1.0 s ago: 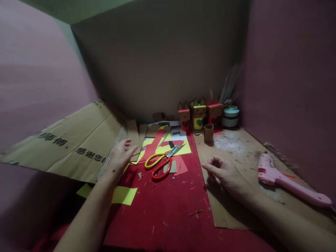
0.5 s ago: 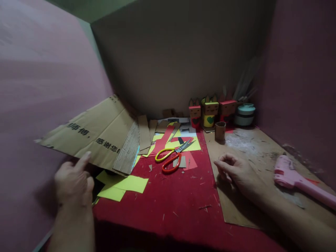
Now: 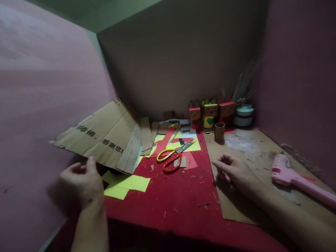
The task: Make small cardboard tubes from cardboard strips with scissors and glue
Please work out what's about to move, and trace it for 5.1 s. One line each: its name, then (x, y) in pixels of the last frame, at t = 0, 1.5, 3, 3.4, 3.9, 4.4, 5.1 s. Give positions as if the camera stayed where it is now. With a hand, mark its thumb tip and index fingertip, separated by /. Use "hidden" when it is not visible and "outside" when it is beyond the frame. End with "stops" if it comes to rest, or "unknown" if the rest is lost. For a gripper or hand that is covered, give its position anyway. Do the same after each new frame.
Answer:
long corrugated cardboard strip: (131, 148) (197, 152) (187, 146) (136, 139) (131, 140) (166, 146) (192, 146)
left hand: (99, 159)/(85, 160) (187, 170)/(185, 165) (192, 166)/(187, 153) (142, 144)/(152, 137) (133, 144)/(144, 142) (167, 152)/(162, 140) (197, 172)/(199, 162)
right hand: (211, 160)/(219, 165) (207, 172)/(199, 158) (210, 162)/(201, 151) (207, 165)/(199, 158) (206, 169)/(198, 163) (208, 164)/(199, 162) (207, 174)/(199, 158)

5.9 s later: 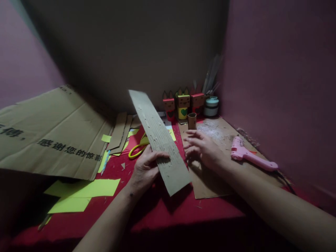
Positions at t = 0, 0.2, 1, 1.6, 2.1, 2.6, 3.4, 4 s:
long corrugated cardboard strip: (159, 139) (150, 135) (126, 135) (124, 139) (137, 148) (134, 154) (137, 153) (167, 140)
small brown cardboard tube: (192, 122) (191, 122) (176, 144) (175, 144) (196, 141) (200, 142) (209, 126) (179, 127)
left hand: (169, 163)/(170, 158) (169, 163)/(169, 153) (159, 147)/(155, 150) (154, 150)/(153, 148) (172, 148)/(174, 148) (181, 152)/(181, 151) (180, 149)/(182, 158) (160, 150)/(167, 146)
right hand: (186, 139)/(186, 132) (192, 124)/(191, 113) (184, 152)/(180, 154) (181, 152)/(180, 153) (200, 145)/(201, 148) (209, 151)/(209, 151) (203, 125)/(208, 130) (188, 126)/(186, 118)

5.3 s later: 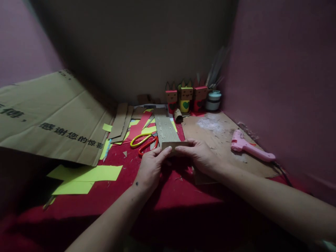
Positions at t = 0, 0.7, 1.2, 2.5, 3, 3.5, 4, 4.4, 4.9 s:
long corrugated cardboard strip: (166, 130) (163, 129) (161, 74) (113, 70) (133, 81) (150, 92) (137, 89) (125, 83) (151, 107)
left hand: (173, 147)/(175, 150) (177, 167)/(177, 163) (169, 162)/(169, 174) (160, 158)/(161, 162) (159, 156)/(157, 157) (157, 162)/(154, 152) (159, 171)/(157, 165) (157, 171)/(151, 167) (164, 162)/(159, 162)
right hand: (177, 148)/(178, 146) (172, 153)/(166, 144) (172, 161)/(168, 149) (181, 169)/(164, 160) (173, 165)/(159, 154) (177, 155)/(174, 159) (178, 162)/(177, 162) (181, 163)/(182, 163) (177, 156)/(176, 129)

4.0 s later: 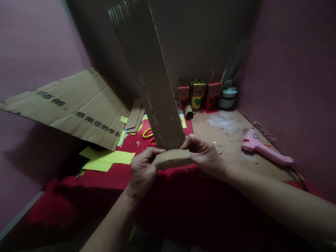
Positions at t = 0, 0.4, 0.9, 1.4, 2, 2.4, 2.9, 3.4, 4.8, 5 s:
long corrugated cardboard strip: (151, 84) (141, 78) (162, 101) (167, 78) (186, 73) (178, 69) (190, 84) (190, 81) (194, 68) (191, 67)
left hand: (166, 159)/(165, 154) (164, 159)/(159, 155) (171, 152)/(167, 152) (168, 149)/(167, 150) (174, 135)/(172, 125) (190, 137)/(178, 118) (205, 162)/(204, 136) (204, 157)/(204, 128) (178, 147)/(183, 144) (177, 144)/(181, 147)
right hand: (184, 154)/(183, 153) (187, 154)/(187, 154) (183, 147)/(184, 122) (180, 148)/(177, 136) (181, 138)/(180, 137) (185, 139)/(185, 140) unknown

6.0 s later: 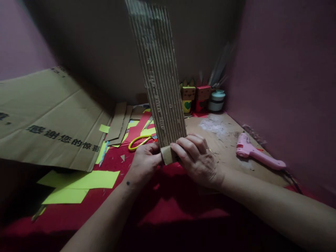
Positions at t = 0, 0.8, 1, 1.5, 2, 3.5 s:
long corrugated cardboard strip: (159, 77) (147, 94) (143, 88) (143, 72) (142, 72) (150, 83)
left hand: (175, 153)/(175, 150) (169, 152)/(169, 144) (169, 151)/(168, 144) (172, 154)/(172, 150) (175, 158)/(175, 150) (147, 145)/(144, 141)
right hand: (179, 154)/(170, 145) (184, 147)/(174, 139) (187, 151)/(178, 131) (182, 157)/(175, 152) (180, 156)/(173, 152) (179, 157)/(171, 155)

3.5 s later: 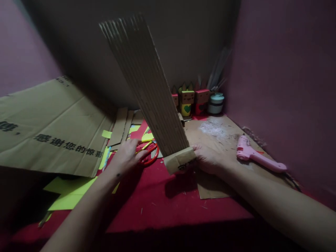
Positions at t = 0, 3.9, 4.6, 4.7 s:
long corrugated cardboard strip: (150, 91) (165, 142) (153, 140) (153, 140)
scissors with red and yellow handles: (148, 151) (158, 171) (134, 157) (134, 157)
rolled cardboard piece: hidden (181, 167) (184, 157) (182, 157)
left hand: (148, 150)/(145, 146) (155, 177)/(155, 175) (138, 153)/(134, 159) (151, 154)/(151, 163)
right hand: (180, 162)/(172, 160) (182, 165)/(175, 165) (184, 158)/(176, 152) (184, 158)/(175, 149)

